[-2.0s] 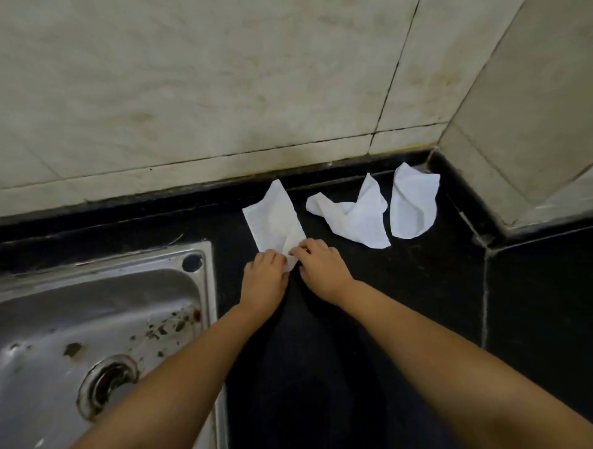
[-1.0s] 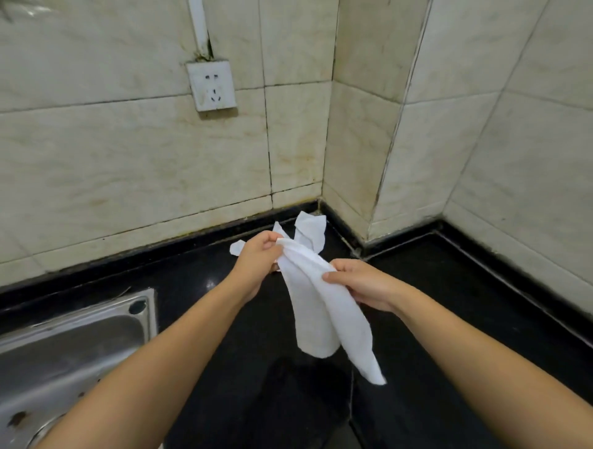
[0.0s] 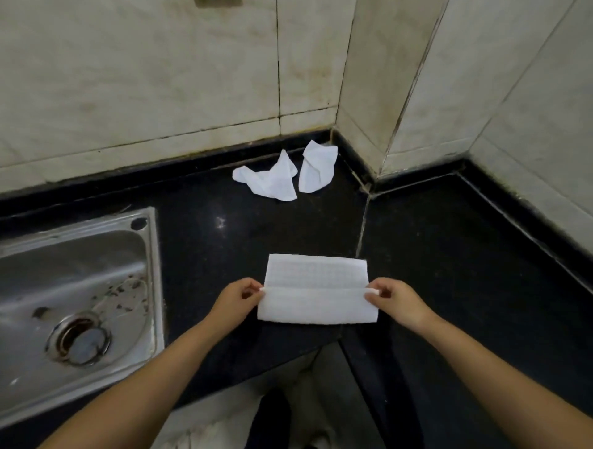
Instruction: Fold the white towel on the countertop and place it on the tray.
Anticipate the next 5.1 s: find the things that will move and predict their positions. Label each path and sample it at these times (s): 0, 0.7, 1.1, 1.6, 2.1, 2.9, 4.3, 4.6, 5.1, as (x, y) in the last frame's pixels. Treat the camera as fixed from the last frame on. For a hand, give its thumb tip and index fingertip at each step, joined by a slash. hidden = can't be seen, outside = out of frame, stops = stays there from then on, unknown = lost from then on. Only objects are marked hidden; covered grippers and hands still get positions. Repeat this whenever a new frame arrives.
white towel: (317, 290) (313, 283) (311, 275) (289, 214) (297, 276) (300, 273) hidden hidden hidden
left hand: (263, 293)/(265, 295) (273, 280)/(253, 259) (275, 266)/(272, 276) (276, 230)/(280, 231) (277, 267)/(274, 271) (279, 266)/(275, 266) unknown
right hand: (365, 294)/(365, 299) (278, 258)/(276, 242) (281, 239)/(276, 227) (317, 219)/(313, 220) (314, 259)/(313, 257) (312, 266)/(319, 266) unknown

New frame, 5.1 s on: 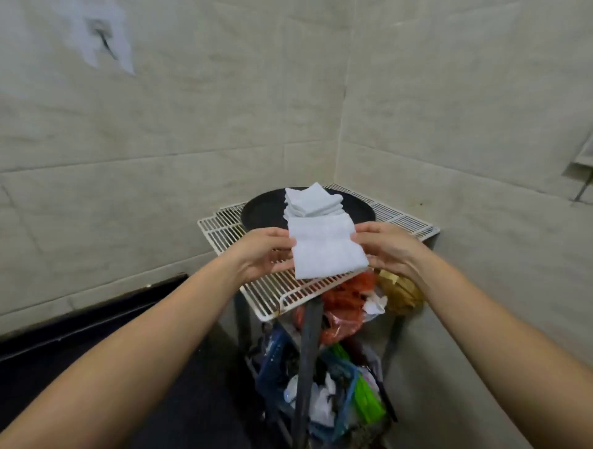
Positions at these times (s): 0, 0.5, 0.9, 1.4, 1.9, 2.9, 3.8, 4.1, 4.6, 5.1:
white towel: (325, 245) (314, 184) (311, 195) hidden hidden hidden hidden hidden hidden hidden
left hand: (297, 245)/(296, 239) (295, 188)/(295, 181) (285, 193)/(282, 192) outside unknown
right hand: (347, 238)/(345, 233) (327, 181)/(328, 177) (325, 179)/(325, 179) (85, 353)/(77, 350) unknown

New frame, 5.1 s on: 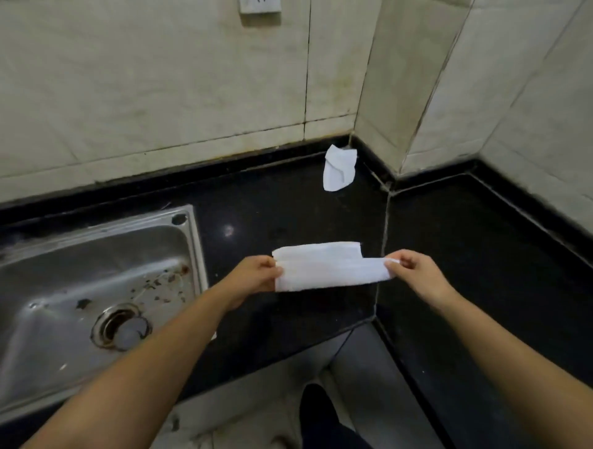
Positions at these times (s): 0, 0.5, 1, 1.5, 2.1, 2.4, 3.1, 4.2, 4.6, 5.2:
white towel: (324, 267) (322, 271) (318, 275) (315, 235) (307, 263) (306, 253) (300, 252) outside hidden hidden
left hand: (282, 271)/(282, 274) (272, 257)/(273, 262) (283, 284)/(260, 270) (279, 226)/(279, 228) (298, 300)/(302, 301) (287, 249)/(291, 251) (284, 249)/(271, 247) outside unknown
right hand: (386, 266)/(382, 267) (357, 248)/(354, 250) (284, 255)/(280, 242) (301, 197)/(293, 196) (343, 296)/(336, 292) (326, 247)/(325, 247) (314, 243)/(322, 238) outside unknown

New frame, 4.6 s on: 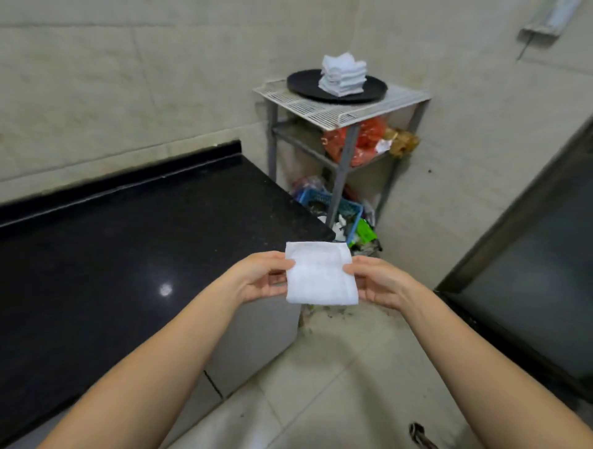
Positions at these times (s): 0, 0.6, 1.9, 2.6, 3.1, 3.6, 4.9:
white towel: (321, 273) (351, 108) (362, 47) hidden hidden hidden hidden
left hand: (295, 268)/(293, 259) (332, 104)/(331, 100) (270, 86)/(274, 91) outside outside unknown
right hand: (341, 272)/(342, 266) (364, 110)/(363, 105) (295, 61)/(288, 57) outside outside unknown

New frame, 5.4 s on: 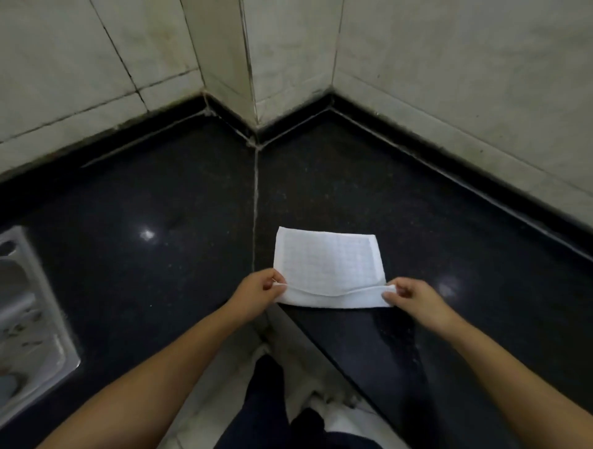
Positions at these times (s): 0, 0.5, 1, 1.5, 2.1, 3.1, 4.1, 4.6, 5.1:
white towel: (330, 268) (330, 252) (326, 252) (322, 207) (323, 253) (316, 239) hidden hidden hidden
left hand: (285, 287)/(286, 289) (284, 229)/(285, 231) (284, 259)/(266, 251) (287, 190)/(287, 188) (306, 293)/(308, 290) (300, 228)/(293, 225) outside unknown
right hand: (383, 297)/(390, 303) (375, 238)/(376, 242) (281, 229)/(283, 223) (323, 162)/(314, 162) (352, 292)/(343, 289) (332, 226)/(341, 227) unknown

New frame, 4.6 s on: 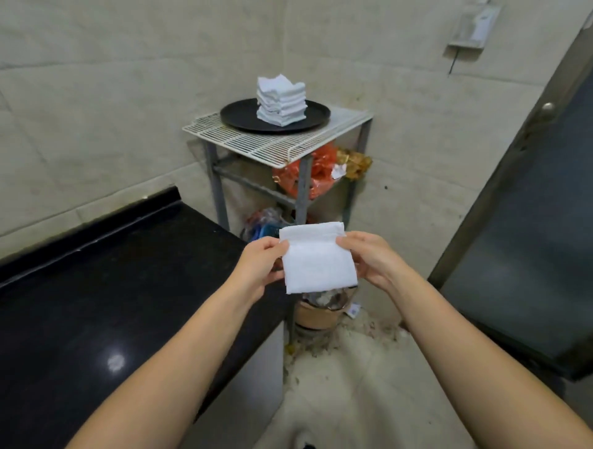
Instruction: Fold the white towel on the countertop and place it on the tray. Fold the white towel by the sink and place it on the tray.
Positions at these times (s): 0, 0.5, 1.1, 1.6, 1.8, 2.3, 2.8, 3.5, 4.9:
white towel: (318, 257) (307, 111) (287, 73) (296, 71) (296, 71) hidden hidden hidden hidden
left hand: (286, 242)/(291, 249) (281, 106)/(284, 109) (262, 80)/(262, 79) (228, 92)/(231, 96) (181, 186)/(177, 194) unknown
right hand: (335, 241)/(333, 240) (316, 104)/(311, 106) (283, 79)/(279, 79) (250, 67)/(242, 65) (190, 154)/(175, 152) unknown

